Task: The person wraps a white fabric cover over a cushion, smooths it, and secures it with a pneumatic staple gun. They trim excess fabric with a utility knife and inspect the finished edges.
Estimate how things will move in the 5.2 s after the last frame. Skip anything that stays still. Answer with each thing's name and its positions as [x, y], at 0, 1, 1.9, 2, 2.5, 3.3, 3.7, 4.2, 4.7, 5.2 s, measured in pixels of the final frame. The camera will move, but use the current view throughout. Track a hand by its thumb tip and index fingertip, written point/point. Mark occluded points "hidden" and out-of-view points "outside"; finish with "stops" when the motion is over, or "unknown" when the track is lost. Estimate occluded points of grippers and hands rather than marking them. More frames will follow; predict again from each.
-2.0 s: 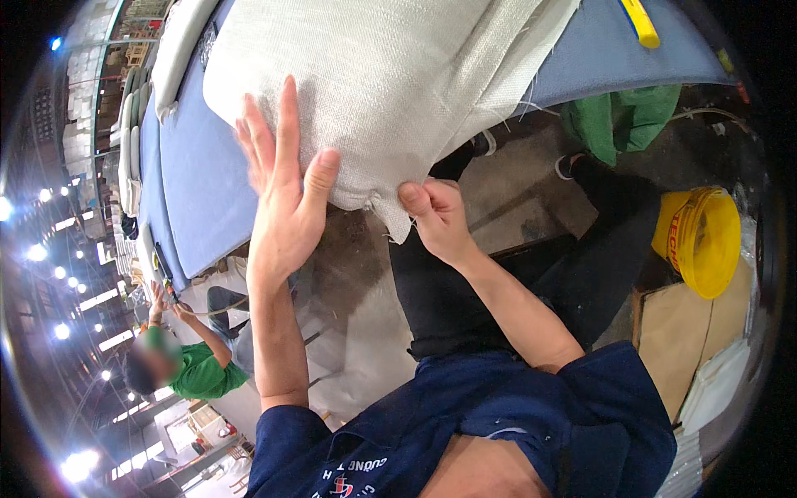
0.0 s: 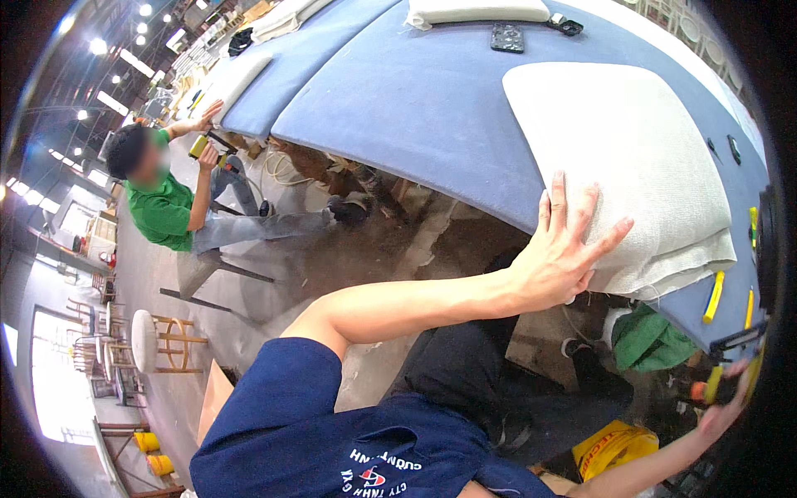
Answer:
white fabric-covered cushion: [623, 168] [641, 216] [656, 240] [651, 234] [644, 232] [663, 241] [645, 226] [642, 228] [638, 219] [637, 223]
yellow pneumatic staple gun: hidden [565, 330] [630, 325] [626, 313] [612, 325] [587, 326] [588, 319] [576, 330] [587, 319] [575, 332]
left hand: [581, 269]/[630, 224] [545, 253]/[615, 204] [599, 241]/[610, 228] [628, 205]/[637, 186] [617, 261]/[651, 238] [603, 269]/[648, 251] [612, 248]/[634, 210] [569, 253]/[636, 246] [601, 194]/[608, 156] [563, 252]/[624, 244]

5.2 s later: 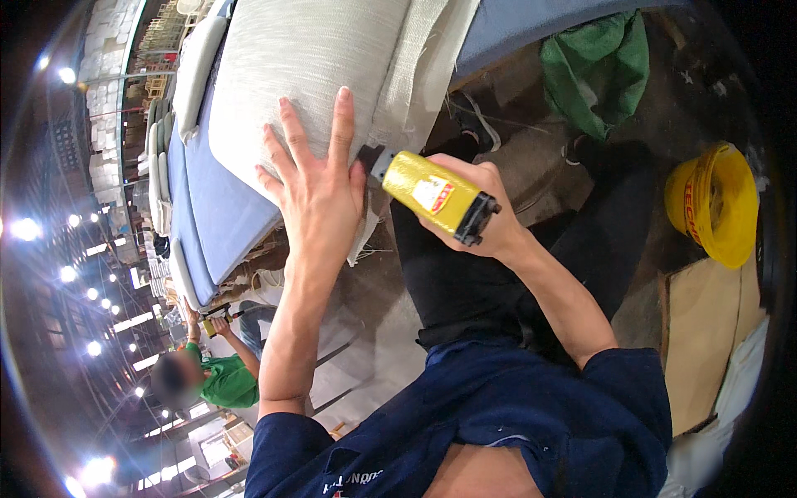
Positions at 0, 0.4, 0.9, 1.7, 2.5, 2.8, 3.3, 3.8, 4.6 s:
white fabric-covered cushion: [324, 75] [331, 65] [312, 83] [317, 91] [323, 112] [320, 107] [326, 120] [330, 117] [294, 82]
yellow pneumatic staple gun: [432, 195] [416, 207] [432, 182] [423, 194] [419, 235] [439, 225] [465, 230] [422, 254] hidden
left hand: [346, 163]/[349, 95] [344, 172]/[339, 96] [352, 167]/[335, 119] [283, 163]/[267, 116] [356, 189]/[293, 135] [291, 183]/[261, 139] [342, 187]/[306, 143] [349, 216]/[273, 159] [399, 186]/[421, 175]
right hand: [421, 217]/[421, 173] [419, 232]/[414, 190] [411, 207]/[415, 175] [405, 207]/[404, 183] [407, 246]/[409, 212] [421, 239]/[418, 210] [433, 244]/[432, 220] [402, 265]/[398, 222] unknown

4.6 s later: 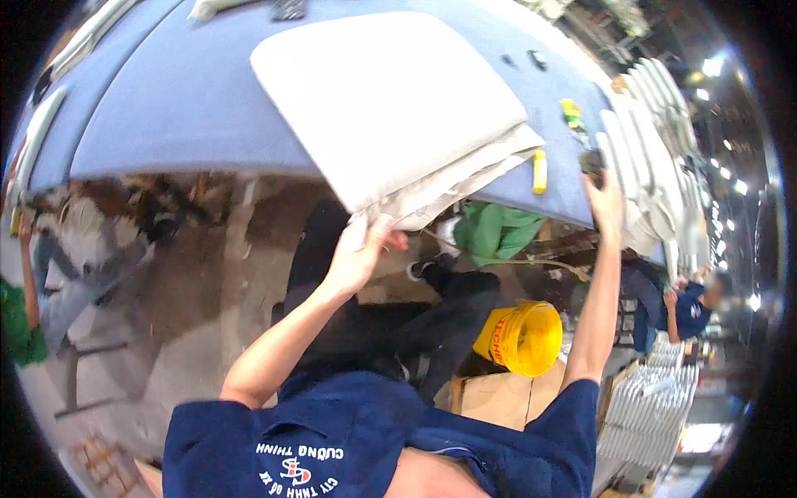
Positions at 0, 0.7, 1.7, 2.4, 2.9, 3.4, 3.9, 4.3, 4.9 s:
white fabric-covered cushion: [392, 106] [333, 91] [300, 78] [301, 83] [300, 85] [296, 85] [289, 78] [290, 91] [297, 91]
yellow pneumatic staple gun: [594, 168] [549, 156] stops
yellow utility knife: hidden [619, 180] [266, 107] [251, 145] [262, 153] [266, 145] [248, 151] [267, 154] [291, 155]
left hand: [390, 225]/[398, 228] [169, 250]/[176, 238] [233, 161]/[228, 177] [238, 170]/[229, 184] [245, 176]/[235, 190] [250, 185]/[240, 196] [241, 184]/[230, 198] [242, 195]/[232, 210] [255, 215]/[246, 228]
right hand: [588, 181]/[601, 175] [607, 172]/[613, 171] [281, 113]/[240, 99] [284, 151]/[244, 134] [297, 157]/[254, 140] [293, 142]/[247, 136] [284, 140]/[228, 141] [313, 155]/[253, 147] [340, 158]/[281, 147]

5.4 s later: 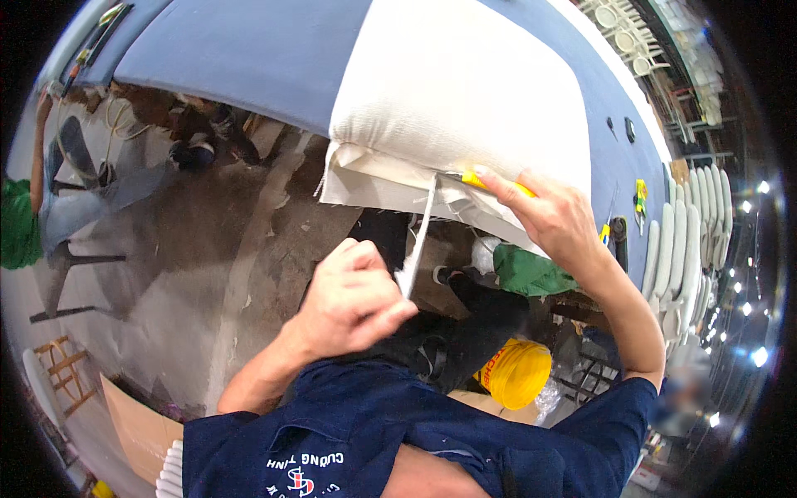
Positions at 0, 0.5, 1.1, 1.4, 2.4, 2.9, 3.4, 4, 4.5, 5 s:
white fabric-covered cushion: [461, 100] [493, 101] [446, 101] [440, 103] [433, 85] [415, 71] [417, 75] [439, 120] [501, 150] [473, 125]
yellow utility knife: [479, 181] [535, 208] [454, 176] [458, 174] [406, 146] [366, 109] [384, 128] [467, 216] [500, 259] [492, 271]
strip of excess white fabric: [417, 243] [444, 226] [410, 194] [414, 194] [316, 131] [302, 115] [308, 121] [351, 268] [393, 352] [294, 203]
left hand: [410, 314]/[386, 311] [418, 265]/[400, 287] [419, 200]/[396, 213] [426, 197]/[404, 213] [317, 135]/[323, 155] [298, 99]/[314, 113] [280, 109]/[307, 113] [287, 388]/[269, 344] outside [75, 187]/[96, 120]
right hand: [516, 203]/[482, 171] [556, 228]/[543, 200] [493, 202]/[460, 172] [501, 198]/[458, 169] [436, 175]/[411, 135] [396, 136]/[374, 102] [404, 157]/[373, 118] [486, 255]/[455, 208] [521, 292]/[494, 246] [495, 296]/[498, 262]

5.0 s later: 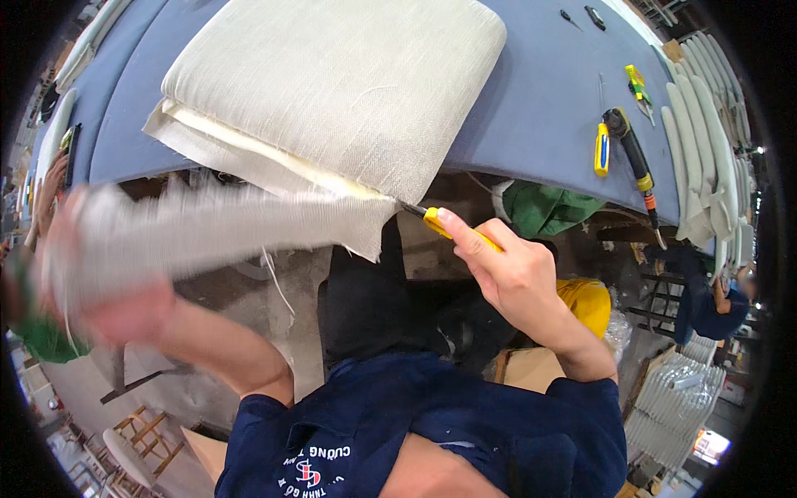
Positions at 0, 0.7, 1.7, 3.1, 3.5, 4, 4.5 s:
white fabric-covered cushion: [342, 87] [383, 86] [377, 81] [354, 82] [354, 82] [348, 93] [351, 86]
yellow utility knife: [446, 224] [428, 251] [407, 238] [544, 136] [488, 210] [424, 217] [422, 235]
strip of excess white fabric: [224, 230] [356, 160] [349, 172] [360, 245] [324, 214] [354, 222] [347, 241]
left hand: [72, 279]/[70, 237] [378, 181]/[352, 168] [364, 162]/[353, 153] [344, 276]/[349, 288] [406, 256]/[342, 209] [376, 223]/[357, 219] [346, 257]/[335, 244]
right hand: [468, 251]/[440, 213] [472, 281]/[470, 247] [456, 277]/[450, 241] [590, 206]/[609, 172] [506, 248]/[520, 211] [438, 245]/[444, 216] [439, 254]/[448, 228]

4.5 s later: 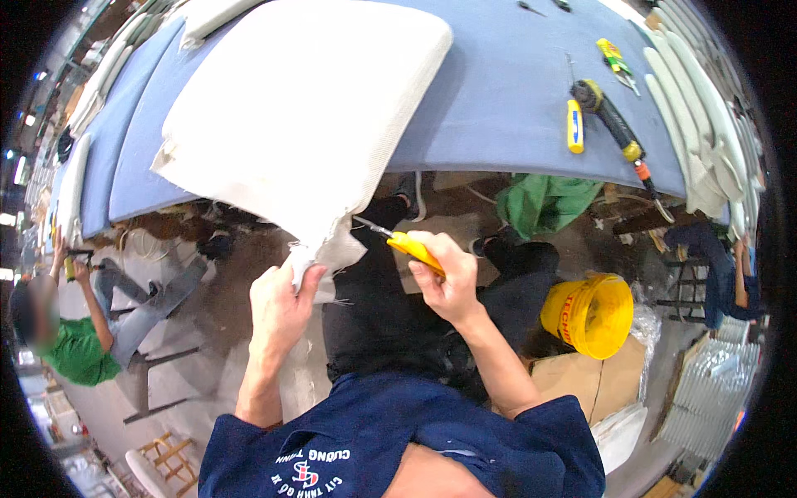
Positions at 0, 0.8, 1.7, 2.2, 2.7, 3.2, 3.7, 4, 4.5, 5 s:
white fabric-covered cushion: [305, 112] [317, 88] [317, 88] [348, 100] [380, 113] [672, 41] [725, 121] stops
yellow utility knife: [408, 245] [634, 108] [613, 94] stops
strip of excess white fabric: [321, 253] [376, 288] hidden hidden hidden hidden hidden hidden hidden hidden
left hand: [320, 268]/[311, 257] [371, 304]/[369, 288] [357, 240]/[359, 211] unknown
right hand: [410, 258]/[414, 230] [641, 126]/[649, 103] [541, 298]/[533, 295] [434, 256]/[425, 247] [422, 185]/[428, 206] unknown

